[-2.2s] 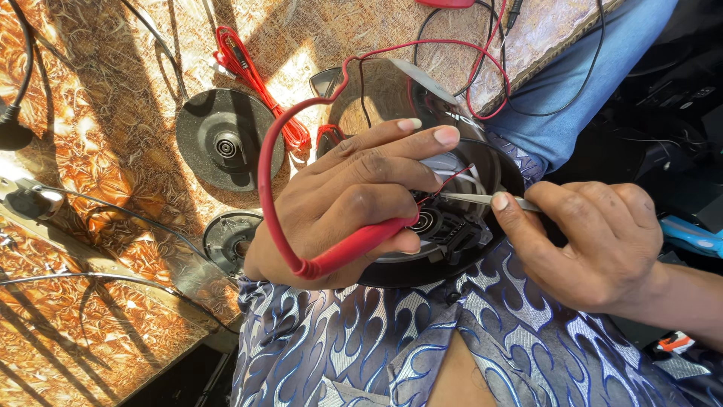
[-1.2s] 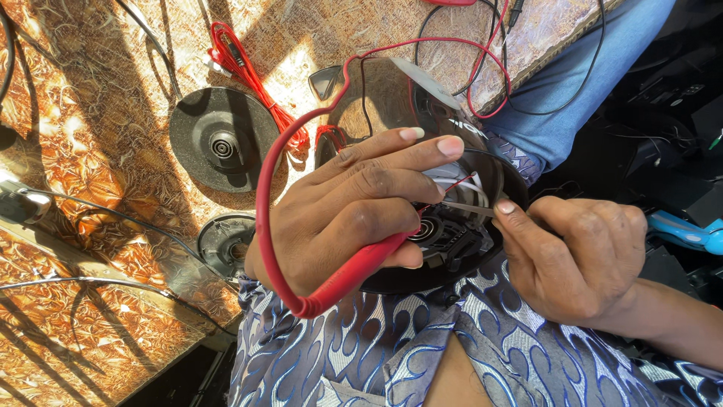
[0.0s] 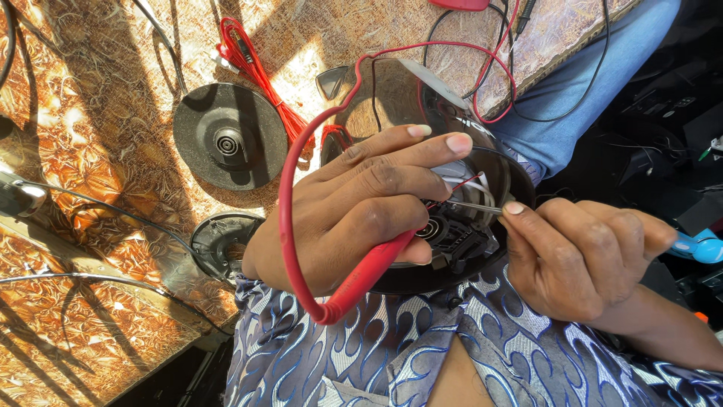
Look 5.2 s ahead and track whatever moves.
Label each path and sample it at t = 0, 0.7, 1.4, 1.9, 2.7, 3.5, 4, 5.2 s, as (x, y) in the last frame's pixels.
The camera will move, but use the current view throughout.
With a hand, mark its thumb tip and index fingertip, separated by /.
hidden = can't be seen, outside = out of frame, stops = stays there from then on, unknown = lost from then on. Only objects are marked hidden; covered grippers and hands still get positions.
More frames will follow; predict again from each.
red multimeter probe: (373, 266) (377, 270) (380, 271) (377, 273) (383, 267) (432, 273) (448, 270) (431, 281)
metal tweezers: (493, 210) (503, 215) (494, 214) (496, 217) (499, 218) (507, 207) (512, 205) (506, 211)
steel electric kettle: (427, 170) (422, 167) (400, 157) (406, 159) (437, 173) (483, 177) (485, 175) (449, 179)
left hand: (428, 254)/(421, 227) (433, 253)/(426, 228) (418, 248)/(415, 227) (422, 253)/(418, 229) (442, 263)/(433, 234) (484, 254)/(468, 234) (493, 250)/(474, 226) (473, 260)/(459, 235)
right hand: (509, 214)/(513, 210) (517, 220)/(523, 207) (514, 207)/(516, 202) (513, 213)/(515, 208) (516, 219)/(517, 209) (524, 210)/(524, 196) (533, 207)/(528, 191) (529, 218)/(523, 195)

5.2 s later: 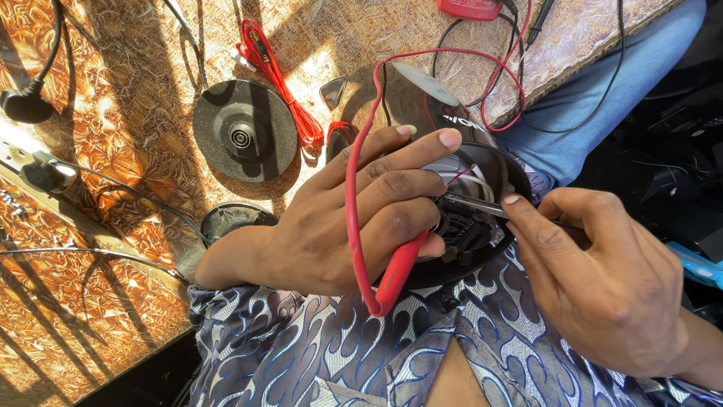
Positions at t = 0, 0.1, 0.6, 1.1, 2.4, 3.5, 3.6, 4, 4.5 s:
red multimeter probe: (403, 262) (401, 262) (396, 264) (403, 263) (406, 274) (401, 276) (401, 276) (400, 276) (394, 278)
steel electric kettle: (427, 167) (425, 168) (421, 167) (430, 168) (417, 167) (406, 167) (405, 167) (406, 167) (417, 166)
left hand: (443, 245)/(434, 222) (442, 247)/(431, 220) (437, 246)/(428, 220) (438, 248)/(427, 218) (436, 254)/(427, 219) (427, 253)/(418, 223) stops
right hand: (517, 218)/(511, 194) (518, 222)/(514, 199) (505, 211)/(504, 196) (509, 204)/(508, 195) (513, 205)/(511, 187) (518, 202)/(511, 189) (514, 205)/(508, 186) (506, 203)/(503, 186) (503, 207)/(502, 194)

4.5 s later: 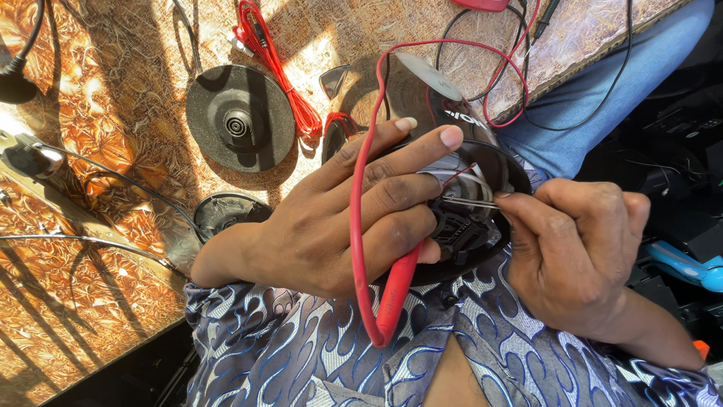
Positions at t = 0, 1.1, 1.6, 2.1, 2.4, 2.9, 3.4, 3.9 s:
red multimeter probe: (400, 280) (396, 272) (380, 282) (382, 278) (372, 236) (357, 241) (351, 246) (347, 249)
metal tweezers: (489, 205) (493, 203) (493, 204) (493, 206) (482, 205) (474, 204) (468, 204) (466, 206)
steel electric kettle: (427, 165) (453, 158) (456, 171) (471, 196) (460, 188) (424, 163) (416, 161) (417, 161)
left hand: (439, 258)/(425, 225) (448, 252)/(435, 219) (441, 277)/(438, 232) (449, 274)/(438, 232) (422, 238)/(426, 209) (407, 228)/(413, 203) (400, 232)/(403, 207) (399, 238)/(402, 210)
right hand: (510, 208)/(508, 195) (521, 212)/(509, 195) (520, 208)/(511, 195) (521, 199)/(511, 195) (512, 208)/(497, 186) (490, 206)/(491, 185) (500, 206)/(480, 194) (531, 211)/(480, 194)

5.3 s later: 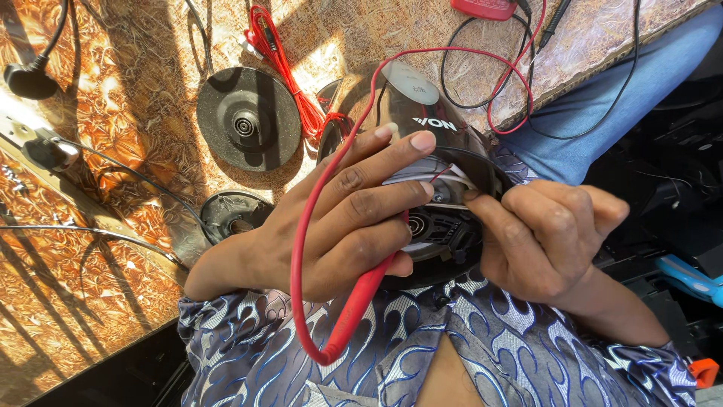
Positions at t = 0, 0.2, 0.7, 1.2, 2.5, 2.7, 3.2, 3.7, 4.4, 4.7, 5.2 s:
red multimeter probe: (366, 288) (370, 293) (367, 291) (377, 294) (378, 290) (382, 289) (373, 291) (359, 266) (420, 234) (424, 232) (421, 226)
metal tweezers: (459, 207) (461, 205) (472, 209) (464, 212) (463, 208) (464, 208) (455, 210) (480, 214) (507, 210) (518, 209) hidden
steel electric kettle: (412, 167) (422, 164) (412, 176) (388, 180) (411, 174) (413, 172) (415, 169) (411, 174) (362, 150) (365, 148) (360, 151)
left hand: (405, 278)/(406, 235) (413, 279)/(410, 236) (407, 280)/(413, 232) (403, 277)/(407, 241) (417, 265)/(412, 238) (421, 263)/(415, 234) (418, 261)/(408, 231) (412, 261)/(423, 231) (394, 220)/(443, 209) (411, 221)/(433, 208) (406, 225)/(428, 200)
right hand: (504, 205)/(472, 190) (492, 210)/(475, 192) (497, 214)/(483, 198) (484, 210)/(475, 199) (502, 206)/(476, 200) (498, 204)/(477, 203) (492, 206)/(469, 202) (518, 224)/(490, 205) (493, 216)/(496, 210) (507, 207)/(516, 216) (497, 185)/(500, 198)

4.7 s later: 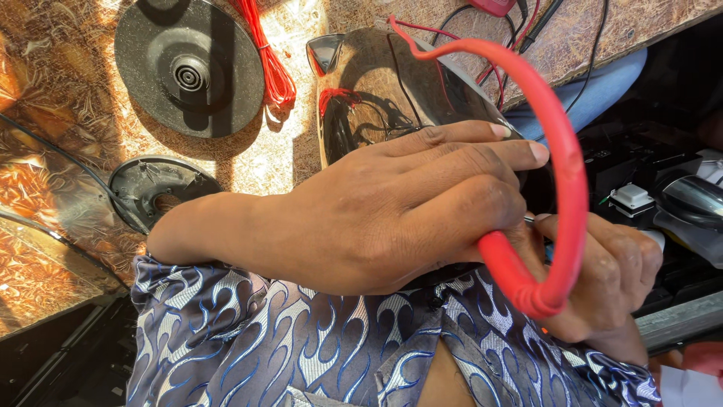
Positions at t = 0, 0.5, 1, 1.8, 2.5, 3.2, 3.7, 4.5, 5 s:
red multimeter probe: (503, 258) (503, 251) (513, 233) (449, 211) (455, 219) (445, 216) (440, 212) (428, 211) (430, 224)
metal tweezers: (530, 219) hidden hidden (516, 228) (516, 236) (498, 221) (493, 212) (492, 202) (492, 206)
steel electric kettle: (427, 141) (422, 145) (404, 157) (462, 182) (448, 186) (440, 172) (434, 157) (434, 148) (436, 150)
left hand: (498, 245)/(504, 226) (493, 250)/(503, 217) (494, 264)/(504, 204) (487, 253)/(502, 216) (482, 265)/(495, 224) (470, 249)/(487, 211) (466, 240)/(487, 207) (461, 232)/(489, 188) (465, 243)/(488, 201)
right hand: (518, 216)/(525, 226) (519, 193)/(523, 208) (509, 226)/(530, 214) (516, 245)/(528, 224) (508, 244)/(523, 224) (506, 231)/(518, 220) (503, 223)/(513, 212) (518, 201)/(510, 207) (521, 217)/(507, 204)

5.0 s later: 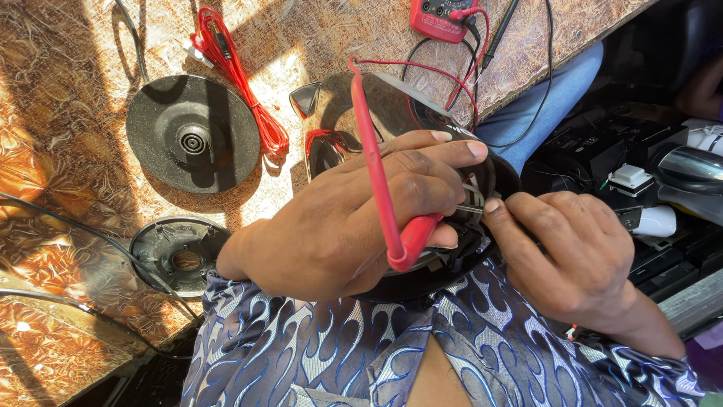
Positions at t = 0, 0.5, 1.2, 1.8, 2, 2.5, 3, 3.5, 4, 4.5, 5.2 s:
red multimeter probe: (417, 234) (428, 235) (434, 248) (425, 240) (415, 233) (418, 219) (413, 220) (417, 225) (414, 227) (412, 229) (401, 230)
metal tweezers: (476, 210) (468, 207) (481, 210) (491, 213) (505, 212) (521, 239) (525, 269) (513, 262) (505, 262) (496, 261) (490, 259)
steel electric kettle: (410, 174) (407, 174) (406, 182) (426, 184) (450, 191) (498, 203) (504, 203) (507, 200) (504, 199) (501, 195) (490, 189)
left hand: (448, 245)/(460, 208) (449, 246)/(461, 213) (456, 248)/(464, 214) (461, 252)/(472, 218) (461, 244)/(471, 225) (474, 232)/(472, 216) (468, 235)/(465, 214) (473, 236)/(467, 219) (474, 236)/(465, 223) (476, 239)/(469, 221) (469, 230)/(464, 220)
right hand: (502, 216)/(489, 206) (530, 223)/(478, 206) (521, 211)/(478, 201) (531, 212)/(501, 203) (547, 215)/(521, 193) (569, 278)/(563, 265) (555, 316)/(532, 287) (538, 308)/(520, 280) (524, 304)/(514, 278) (511, 307)/(506, 285) (502, 304)/(500, 283)

